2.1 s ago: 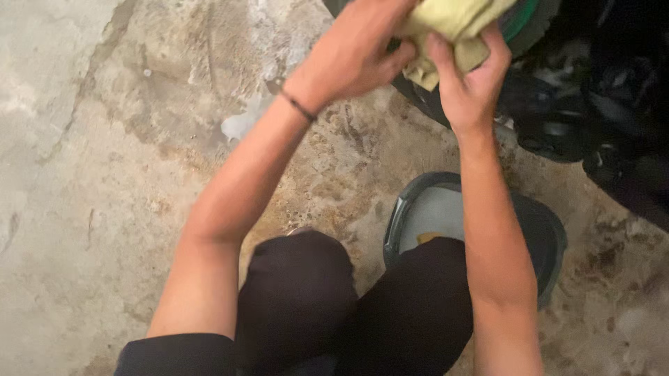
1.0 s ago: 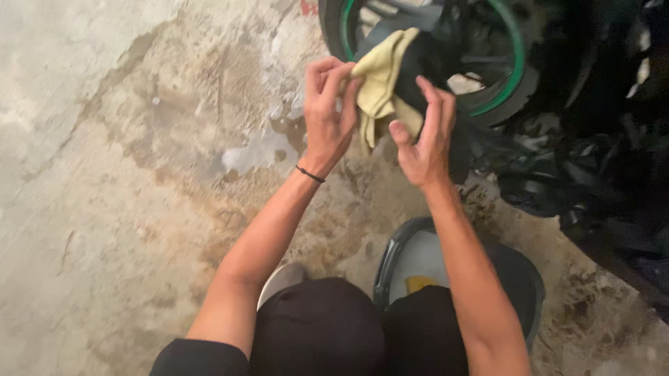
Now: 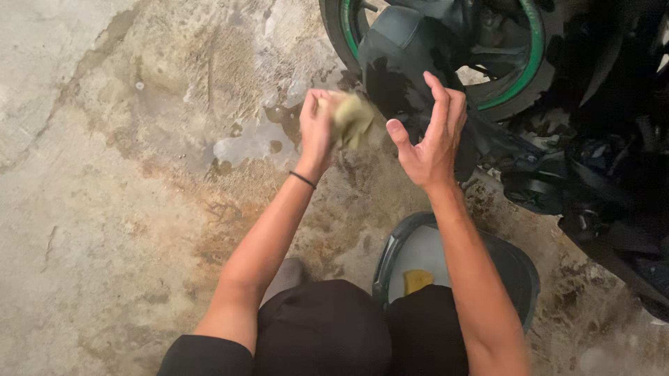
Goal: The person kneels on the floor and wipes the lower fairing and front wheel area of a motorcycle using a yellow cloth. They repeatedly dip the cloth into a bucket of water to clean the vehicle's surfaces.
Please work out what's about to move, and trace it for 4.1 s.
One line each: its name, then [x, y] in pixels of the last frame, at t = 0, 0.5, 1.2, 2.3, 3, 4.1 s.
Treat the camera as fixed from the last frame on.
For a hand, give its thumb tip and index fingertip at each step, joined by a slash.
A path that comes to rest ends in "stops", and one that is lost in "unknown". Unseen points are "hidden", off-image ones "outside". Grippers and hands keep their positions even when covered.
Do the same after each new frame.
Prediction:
yellow cloth: [351, 119] [334, 92] [380, 135] [367, 133] [482, 131] [490, 97]
left hand: [334, 96]/[332, 93] [343, 93]/[334, 63] [375, 135]/[379, 111] [346, 121]/[355, 108] [411, 132]/[418, 113] [419, 108]/[398, 74]
right hand: [387, 122]/[428, 74] [391, 117]/[428, 75] [443, 90]/[443, 108] [453, 88]/[448, 100] [465, 131]/[489, 104] [479, 102]/[485, 80]

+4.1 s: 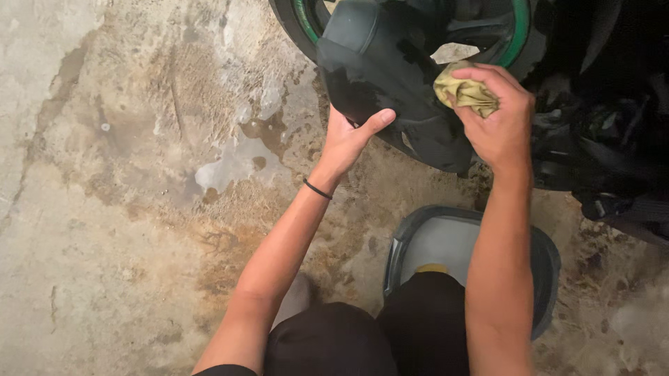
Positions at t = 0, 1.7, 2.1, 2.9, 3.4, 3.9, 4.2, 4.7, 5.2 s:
yellow cloth: [466, 91] [397, 41] [450, 100] [440, 84] [432, 74] [464, 98] [464, 124] [452, 109] [454, 116]
left hand: [390, 113]/[363, 74] [386, 111]/[362, 73] [387, 110]/[369, 78] [382, 105]/[359, 72] [385, 107]/[361, 73] [387, 106]/[369, 87] [379, 100]/[370, 87] [372, 101]/[369, 91] [371, 102]/[370, 92]
right hand: [455, 97]/[458, 73] [397, 48]/[385, 33] [457, 109]/[434, 92] unknown

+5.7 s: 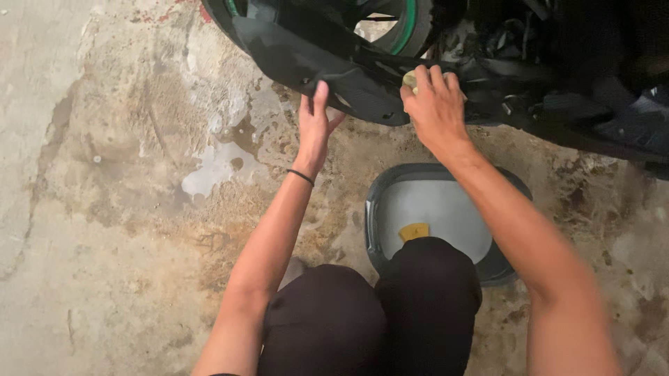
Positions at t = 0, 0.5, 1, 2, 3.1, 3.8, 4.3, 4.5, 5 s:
yellow cloth: [413, 82] [412, 100] [389, 72] [390, 74] [420, 105] [457, 212] [481, 218] [496, 225] [516, 239]
left hand: [322, 87]/[321, 79] [364, 125]/[342, 108] [354, 116]/[351, 111] [356, 117]/[355, 113] [354, 127]/[352, 116] [416, 191]/[423, 184] [493, 220]/[486, 199] [497, 229]/[500, 205] [512, 251]/[502, 237]
right hand: [413, 106]/[407, 90] [408, 110]/[412, 84] [391, 90]/[381, 66] [389, 81]/[385, 56] [430, 117]/[422, 90] [452, 209]/[463, 197] [488, 222]/[501, 205] [494, 234]/[519, 213] [520, 237]/[530, 227]

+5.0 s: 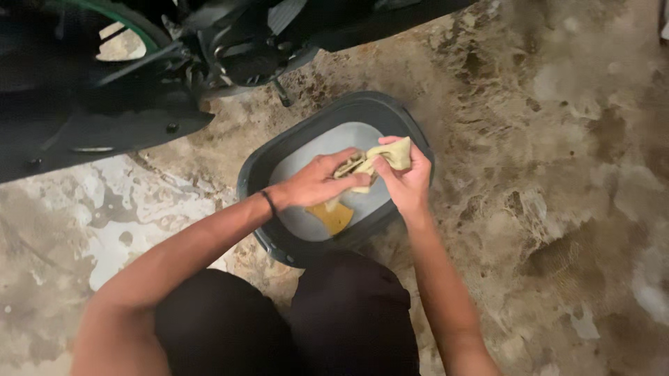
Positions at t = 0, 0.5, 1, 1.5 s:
yellow cloth: [372, 164] [373, 152] [433, 51] outside
left hand: [366, 182]/[364, 168] [368, 143]/[374, 118] [440, 59]/[463, 7] outside
right hand: [376, 159]/[382, 142] [386, 145]/[397, 119] [457, 26]/[468, 8] outside

